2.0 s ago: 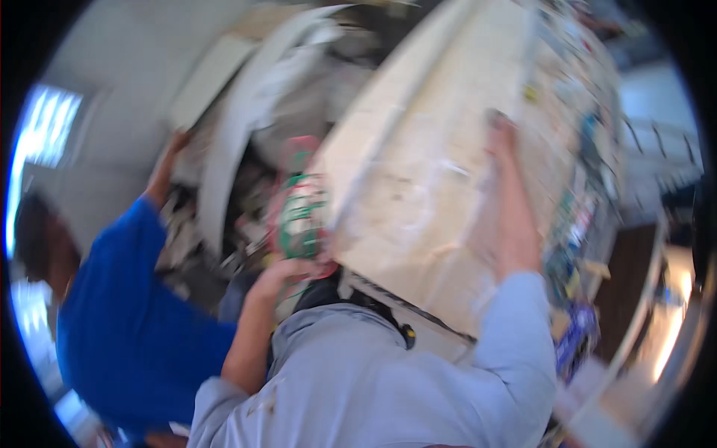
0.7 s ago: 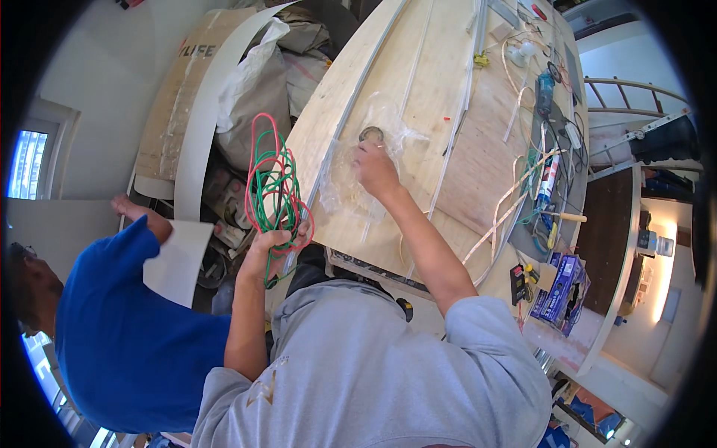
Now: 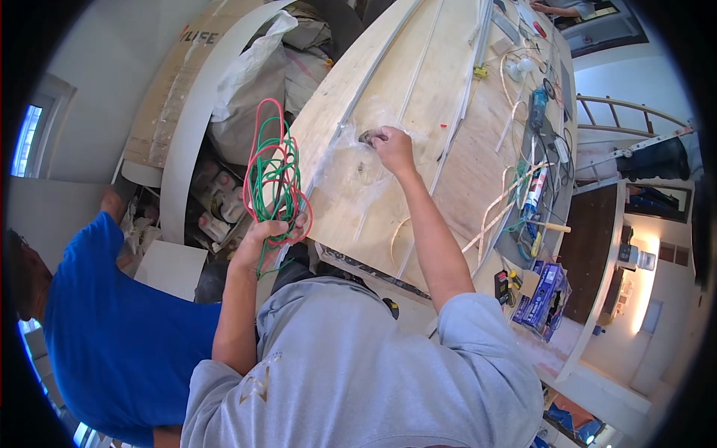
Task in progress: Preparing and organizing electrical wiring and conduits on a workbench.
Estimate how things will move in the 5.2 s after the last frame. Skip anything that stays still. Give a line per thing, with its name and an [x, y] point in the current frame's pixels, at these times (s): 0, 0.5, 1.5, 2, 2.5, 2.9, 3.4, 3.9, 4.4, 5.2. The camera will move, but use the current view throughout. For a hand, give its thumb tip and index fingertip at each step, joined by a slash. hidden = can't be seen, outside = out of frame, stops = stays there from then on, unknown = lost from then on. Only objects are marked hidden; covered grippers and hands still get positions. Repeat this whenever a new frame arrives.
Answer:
bundle of red and green wires: [273, 179] [277, 178] [293, 161] [414, 150] [379, 184] [372, 178] [382, 177] [350, 181] [360, 175] [321, 179]
short white plastic strip: [507, 127] [507, 127] [507, 127] [507, 127] [509, 115] [497, 122] [481, 167] [447, 181] [484, 193] [394, 174]
long white plastic strip: [450, 140] [450, 140] [450, 140] [450, 140] [450, 140] [450, 140] [450, 140] [444, 164] [496, 153] [401, 123]
left hand: [284, 225]/[300, 196] [285, 224]/[298, 201] [290, 210]/[319, 178] [403, 194]/[421, 174] [387, 236]/[387, 199] [375, 228]/[378, 197] [373, 225]/[384, 203] [337, 230]/[358, 206] [340, 224]/[357, 206] [314, 221]/[333, 204]
right hand: [374, 135]/[371, 131] [358, 173]/[358, 170] [396, 194]/[397, 190] [469, 220]/[471, 220] [483, 133]/[483, 133] [448, 136]/[446, 140] [434, 198]/[430, 197] [406, 227]/[415, 228] [452, 246]/[444, 237] [382, 201]/[377, 194]

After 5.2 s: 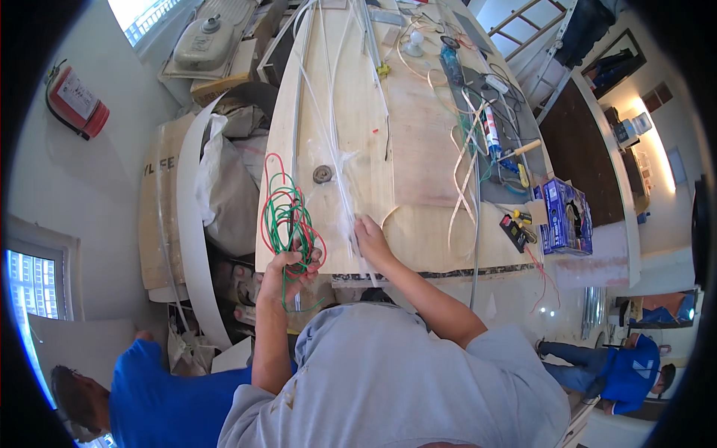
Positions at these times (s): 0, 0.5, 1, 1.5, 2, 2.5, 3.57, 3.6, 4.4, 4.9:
bundle of red and green wires: [288, 222] [274, 230] [262, 229] [251, 226] [221, 210] [205, 268] [220, 206] [221, 203] [220, 181] [212, 186]
long white plastic strip: [335, 151] [321, 153] [324, 135] [329, 105] stops
medium white plastic strip: [168, 263] [168, 263] [168, 263] [168, 263] [168, 263] [253, 117] [320, 98] [320, 99] stops
left hand: [296, 253]/[309, 237] [287, 253]/[294, 243] [271, 256]/[275, 244] [273, 250]/[278, 233] [237, 230]/[242, 218] [224, 284]/[231, 265] [235, 226]/[239, 214] [235, 222]/[240, 210] [236, 197]/[241, 193] [227, 200]/[225, 199]
right hand: [356, 218]/[351, 216] [345, 212]/[340, 211] [323, 158]/[322, 152] [381, 105]/[387, 98] [332, 99]/[329, 91] [257, 148]/[255, 149] [316, 127]/[311, 119] [317, 128]/[311, 121] [364, 54]/[378, 52] [366, 54]/[370, 54]

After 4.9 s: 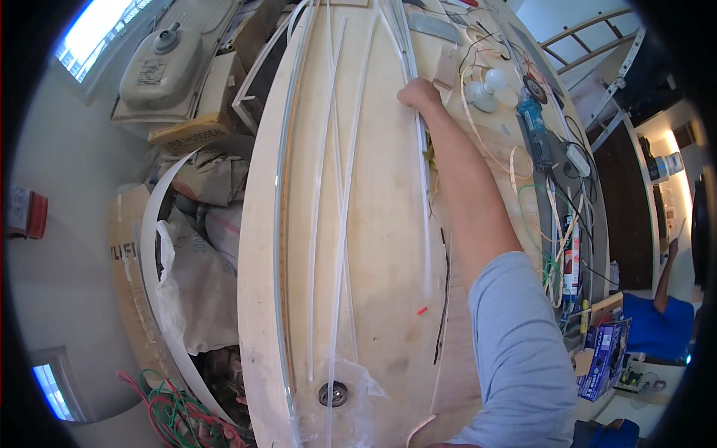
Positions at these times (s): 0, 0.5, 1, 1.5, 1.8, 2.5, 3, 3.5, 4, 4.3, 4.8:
bundle of red and green wires: [185, 414] [183, 447] outside outside outside outside outside outside outside stops
long white plastic strip: [345, 207] [345, 207] [345, 207] [345, 207] [345, 207] [345, 207] [345, 207] [345, 207] [345, 207] [345, 207] [330, 375]
bunch of aluminum and white channel strips: [414, 95] [438, 107] [422, 195] [339, 236] [327, 219] [317, 270] stops
crumpled yellow plastic wrapper: [431, 162] [426, 187] [391, 309] [348, 332] [332, 298] [329, 311] stops
short cream strip offcut: hidden hidden hidden hidden hidden [452, 167] [463, 212] [463, 294] hidden hidden hidden
left hand: outside/[206, 416] outside/[206, 442] outside outside outside outside outside outside outside outside outside
right hand: [409, 93]/[414, 90] [414, 82]/[420, 101] [390, 142]/[392, 152] [313, 179]/[315, 184] [310, 177]/[315, 175] [443, 170]/[440, 167] [463, 202]/[458, 195] [461, 293]/[463, 291] [404, 380]/[406, 374] [359, 384]/[370, 370] [344, 396]/[337, 390]

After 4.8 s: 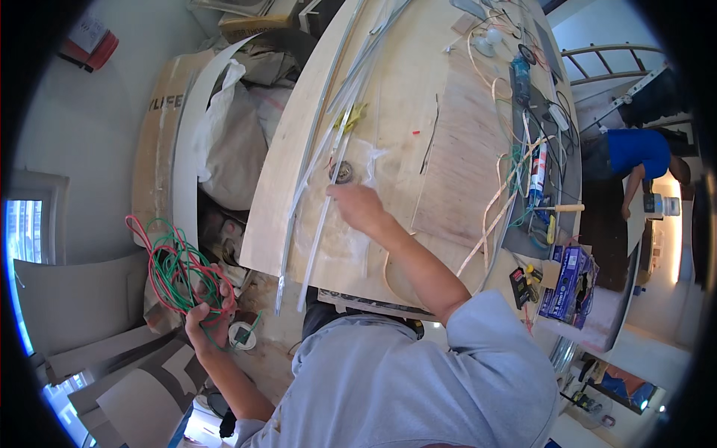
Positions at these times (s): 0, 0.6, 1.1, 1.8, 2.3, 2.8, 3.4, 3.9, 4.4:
bundle of red and green wires: [185, 274] [178, 279] [178, 279] [183, 263] [226, 185] [240, 238] [345, 234] [166, 291] [183, 247]
crumpled yellow plastic wrapper: [351, 118] [351, 118] [353, 111] [411, 90] hidden hidden hidden hidden hidden
short black wire: [431, 134] [431, 134] [431, 134] [431, 134] [431, 134] [437, 136] [429, 216] [177, 265] [202, 225]
small red plastic piece: [416, 132] [416, 132] [416, 132] [416, 132] [416, 132] [416, 132] [416, 132] [389, 129] hidden
left hand: [204, 308]/[215, 264] [202, 311]/[212, 270] [200, 314]/[210, 274] [203, 299]/[217, 255] [224, 241]/[254, 195] [266, 282]/[276, 237] [351, 289]/[368, 251] [202, 339]/[213, 270] [206, 304]/[226, 242]
right hand: [340, 195]/[335, 190] [334, 181]/[332, 180] [347, 121]/[355, 112] [443, 91]/[436, 72] [412, 393]/[413, 393] [422, 165]/[417, 164] [410, 178]/[404, 167] [386, 133]/[382, 128] [391, 267]/[394, 266]

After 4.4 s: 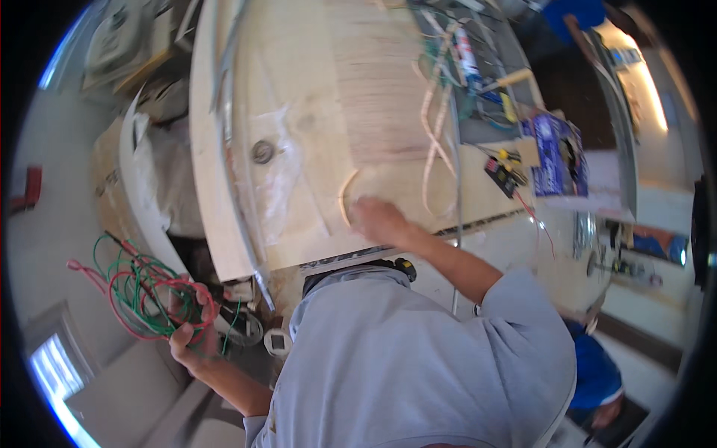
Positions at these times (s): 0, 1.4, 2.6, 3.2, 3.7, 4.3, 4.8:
bundle of red and green wires: [151, 295] [302, 185] [548, 277] [570, 364] [572, 307] [595, 269] [611, 232]
short black wire: [151, 269] [425, 230] hidden [559, 433] [598, 373] [629, 305] [638, 265]
long gray metal conduit: [458, 190] [462, 175] [483, 244] [483, 244] hidden hidden hidden
left hand: [188, 330]/[185, 271] [314, 268]/[343, 209] [520, 310]/[529, 291] [554, 377]/[558, 365] [560, 323]/[560, 314] [589, 281]/[586, 278] [607, 244]/[603, 242]
right hand: [356, 214]/[360, 211] [456, 274]/[455, 278] [469, 355]/[467, 352] [467, 385]/[464, 381] [500, 352]/[496, 348] [475, 333]/[469, 337] [577, 240]/[574, 241]

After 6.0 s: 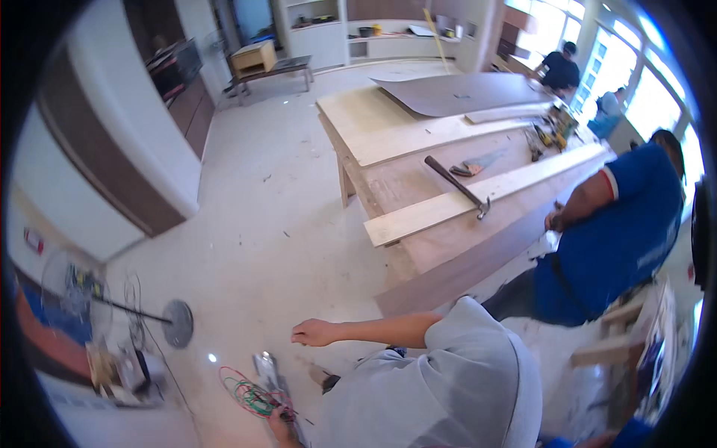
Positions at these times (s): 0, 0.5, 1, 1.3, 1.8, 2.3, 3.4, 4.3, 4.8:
bundle of red and green wires: [255, 398] [236, 245] [227, 181] [238, 135] [289, 88] [295, 75] [353, 45] [394, 33] [426, 35]
short black wire: hidden hidden hidden hidden hidden hidden hidden [396, 33] [425, 36]
left hand: [280, 404]/[279, 401] [239, 268]/[244, 262] [231, 194]/[234, 194] [238, 146]/[241, 145] [282, 96]/[286, 96] [293, 81]/[294, 82] [353, 48]/[353, 49] [391, 35]/[390, 35] [420, 35]/[421, 36]
right hand: [296, 339]/[295, 339] [292, 255]/[293, 257] [269, 156]/[266, 163] [296, 126]/[292, 133] [323, 98]/[317, 102] [333, 90]/[334, 93] [391, 66]/[391, 69] [435, 34]/[440, 31] [443, 30]/[447, 24]

